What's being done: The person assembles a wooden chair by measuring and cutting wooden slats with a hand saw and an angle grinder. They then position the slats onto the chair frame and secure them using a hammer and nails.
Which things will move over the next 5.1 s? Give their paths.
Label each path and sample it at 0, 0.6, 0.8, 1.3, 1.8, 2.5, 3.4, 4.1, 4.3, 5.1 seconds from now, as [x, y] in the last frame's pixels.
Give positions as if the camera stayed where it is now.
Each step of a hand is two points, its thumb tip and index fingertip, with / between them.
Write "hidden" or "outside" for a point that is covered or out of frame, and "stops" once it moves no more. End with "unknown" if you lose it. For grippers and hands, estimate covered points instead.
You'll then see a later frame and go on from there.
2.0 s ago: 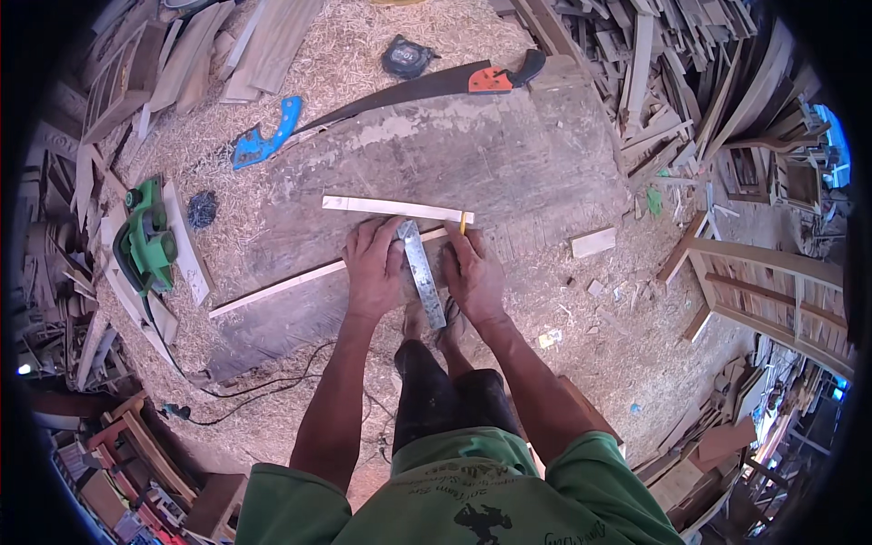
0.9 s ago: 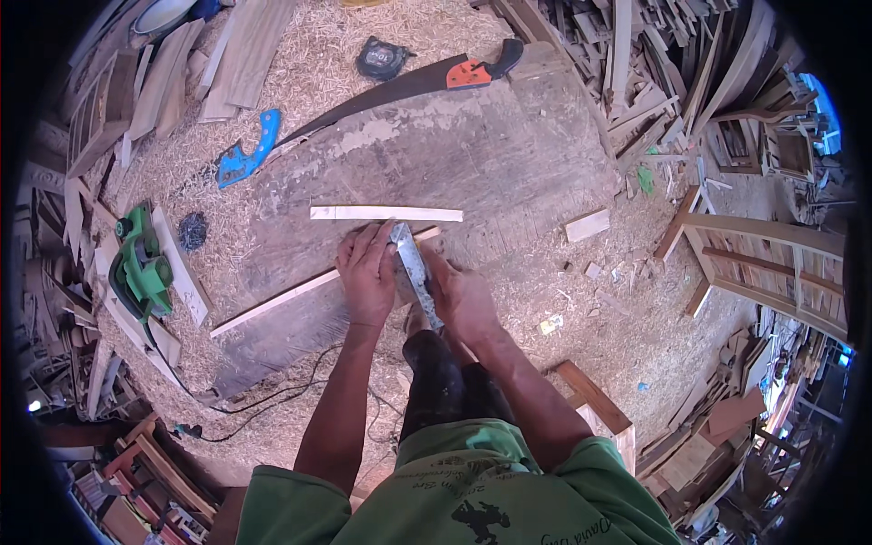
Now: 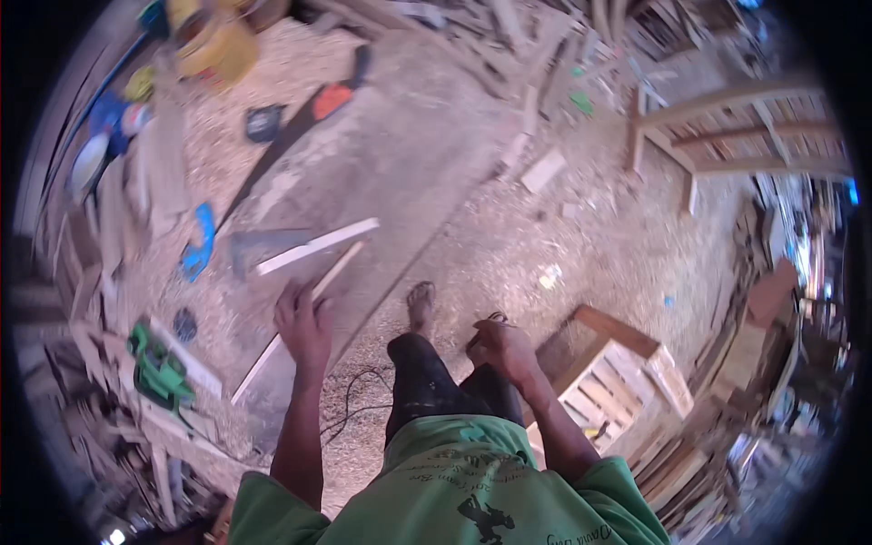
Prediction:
yellow pencil: hidden [615, 364] [623, 369] [637, 376] hidden hidden [613, 393] hidden hidden hidden
long thin wooden slat: [294, 316] [618, 341] [619, 403] [635, 411] hidden hidden hidden hidden hidden hidden
left hand: [317, 303]/[303, 289] [624, 349]/[620, 341] [623, 385]/[615, 379] [648, 355]/[665, 339] [646, 355]/[662, 338] [645, 355]/[662, 338] [652, 367]/[668, 347] [342, 351]/[328, 340] [330, 349]/[310, 336] [183, 262]/[164, 263]
right hand: [485, 341]/[477, 325] [593, 379]/[610, 367] [615, 416]/[624, 405] [629, 387]/[630, 381] [627, 359]/[625, 354] [632, 358]/[634, 350] [601, 392]/[612, 390] [573, 372]/[567, 376] [575, 346]/[570, 351] [571, 245]/[575, 240]

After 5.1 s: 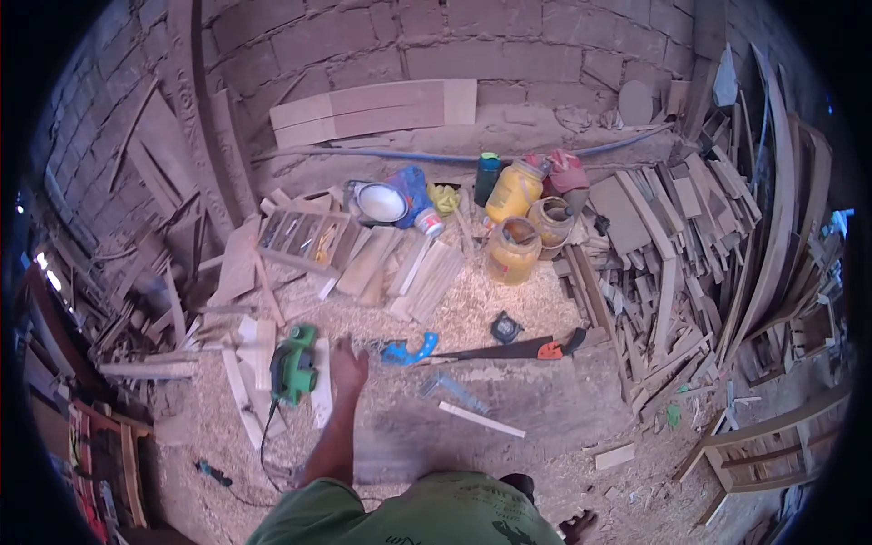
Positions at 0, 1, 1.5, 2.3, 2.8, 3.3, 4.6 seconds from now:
wooden compartment box: [308, 238] [308, 238] [274, 250] [265, 220] [262, 234] stops
short wide wooden plank: [431, 281] [431, 281] [431, 281] [431, 281] [401, 286] [425, 412] [408, 438]
left hand: [364, 351]/[349, 335] [331, 287]/[312, 284] [304, 290]/[287, 281] [295, 240]/[280, 233] [403, 312]/[394, 303] [431, 435]/[427, 429] [421, 444]/[386, 431]
right hand: [582, 510]/[585, 508] [557, 539]/[563, 538] [536, 532]/[541, 528] outside [566, 506]/[564, 507] [568, 543]/[565, 544] outside

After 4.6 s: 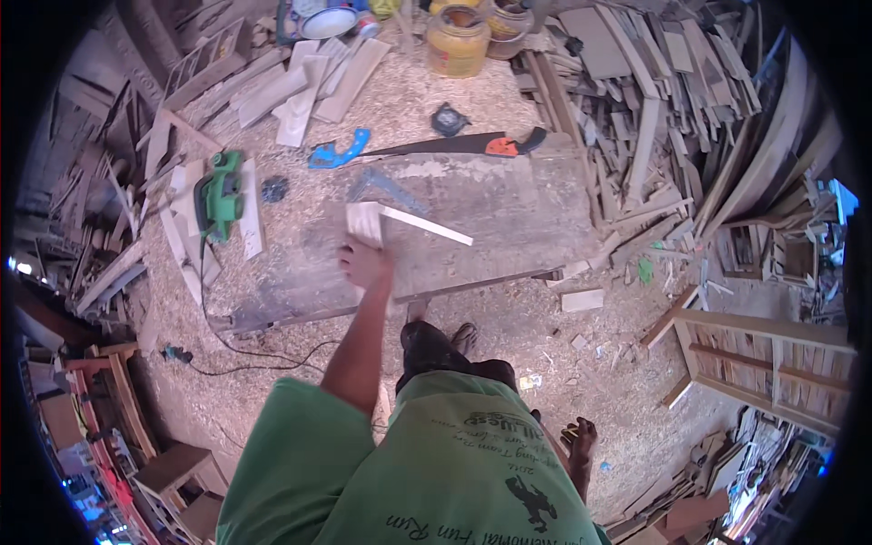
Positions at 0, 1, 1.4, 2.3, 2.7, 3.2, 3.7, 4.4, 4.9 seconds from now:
metal try square: [387, 187] [387, 187] [387, 187] [372, 171] [426, 253] [433, 255] [431, 253] [433, 254] [379, 196]
yellow pencil: [568, 433] [568, 442] [559, 439] [562, 443] [545, 398] [509, 315] [450, 243] [464, 271] hidden
short wide wooden plank: [364, 238] [390, 265] [377, 266] [383, 252] stops
left hand: [386, 251]/[347, 237] [402, 272]/[379, 235] [386, 276]/[365, 264] [348, 184]/[339, 177] [404, 237]/[409, 217] [414, 235]/[416, 216] [416, 238]/[417, 216] [418, 238]/[418, 215] [403, 231]/[396, 225]
right hand: [582, 420]/[579, 418] [578, 428]/[577, 426] [565, 428]/[562, 429] [570, 434]/[568, 434] [570, 407]/[563, 408] [518, 324]/[514, 316] [458, 255]/[454, 243] [475, 277]/[473, 272] [751, 267]/[730, 256]

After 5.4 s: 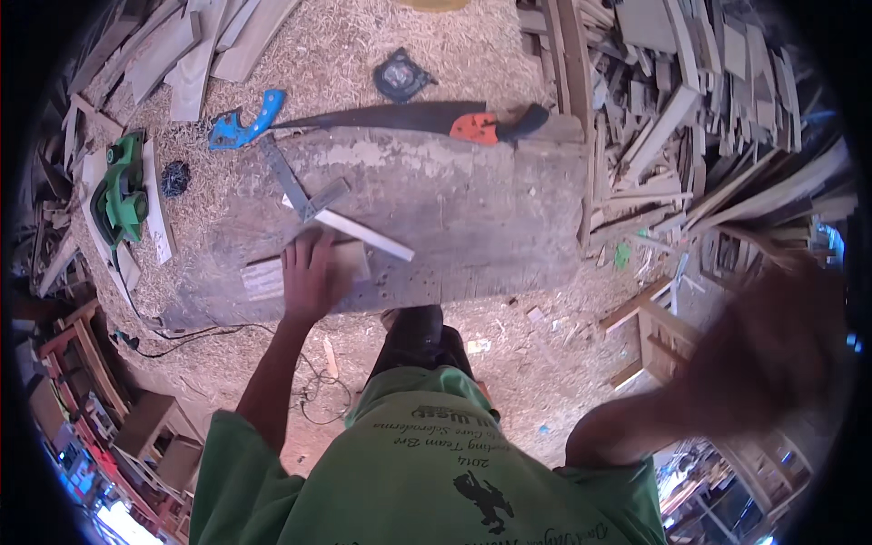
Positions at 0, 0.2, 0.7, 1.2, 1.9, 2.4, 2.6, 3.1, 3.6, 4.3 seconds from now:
short wide wooden plank: [305, 271] [307, 281] [467, 210] [543, 171] [563, 176] [559, 173] [559, 171] [556, 172] [556, 175] [546, 173]
hand saw with orange and black handle: [420, 117] [414, 120] [491, 140] [673, 195] [607, 214] [607, 206] [615, 229] [602, 190] [606, 246] [619, 241]
left hand: [338, 268]/[326, 236] [335, 300]/[330, 257] [502, 234]/[504, 187] [559, 191]/[564, 148] [574, 146]/[553, 128] stops
right hand: [738, 253]/[726, 193] [512, 145]/[508, 117] [612, 168]/[609, 139] [685, 293]/[686, 271] [632, 287]/[632, 264] [641, 282]/[632, 266] [649, 298]/[636, 285] [635, 263]/[624, 253] [641, 312]/[631, 298] [648, 303]/[636, 294]

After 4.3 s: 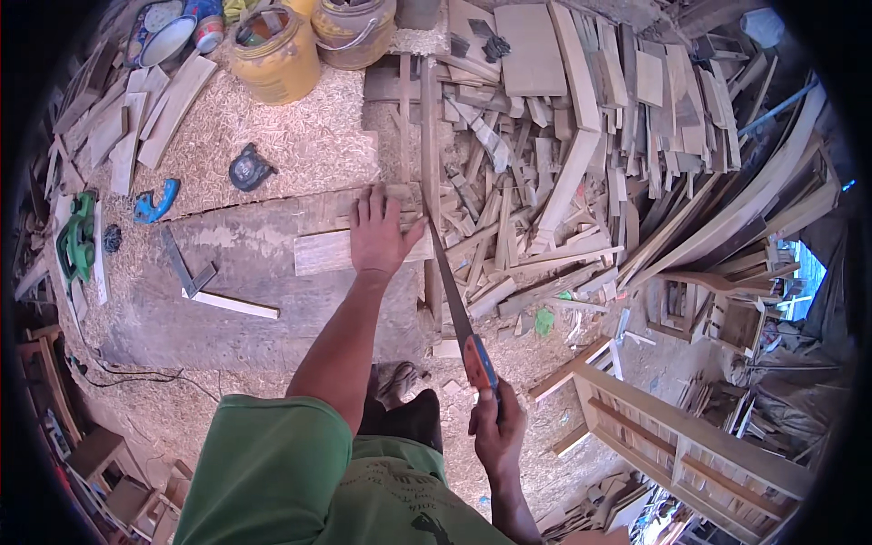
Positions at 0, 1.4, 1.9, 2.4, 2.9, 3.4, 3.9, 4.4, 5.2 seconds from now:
hand saw with orange and black handle: [458, 313] [442, 241] [440, 228] [440, 226] [439, 228] [438, 240] [441, 241] [440, 243] [447, 262]
left hand: [424, 221]/[397, 199] [420, 221]/[390, 208] [418, 219]/[391, 207] [400, 217]/[390, 209] [401, 218]/[392, 212] [400, 210]/[390, 204] [400, 210]/[391, 204] [399, 210]/[390, 202] [407, 213]/[399, 206]
right hand: [485, 381]/[481, 371] [467, 309]/[464, 309] [462, 295]/[461, 294] [458, 282]/[457, 286] [460, 291]/[461, 291] [456, 305]/[458, 306] [458, 304]/[456, 309] [456, 306]/[458, 303] [466, 326]/[467, 324]

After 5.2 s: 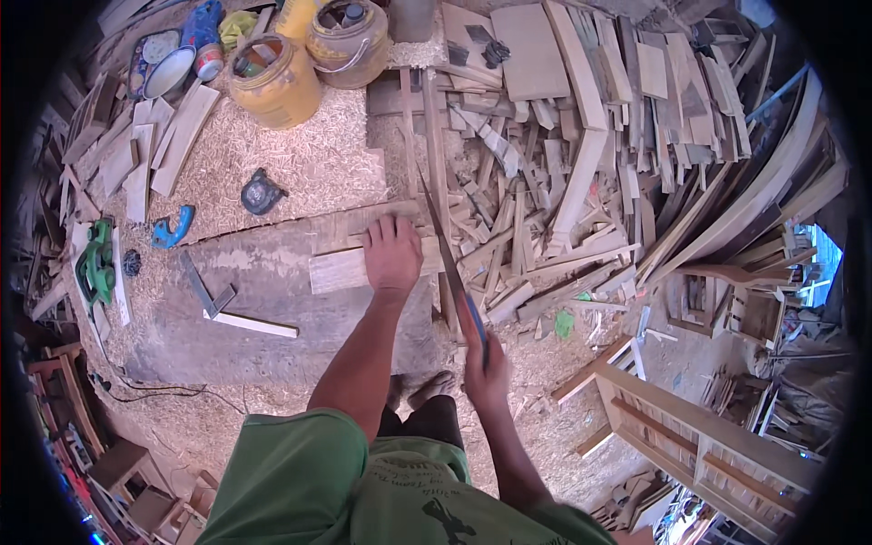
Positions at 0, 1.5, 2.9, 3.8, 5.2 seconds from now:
hand saw with orange and black handle: [454, 277] [448, 252] [452, 299] [454, 360] [465, 344]
right hand: [475, 338]/[476, 335] [462, 318]/[465, 315] [462, 359]/[466, 346] [458, 408]/[470, 387] [475, 402]/[482, 389]

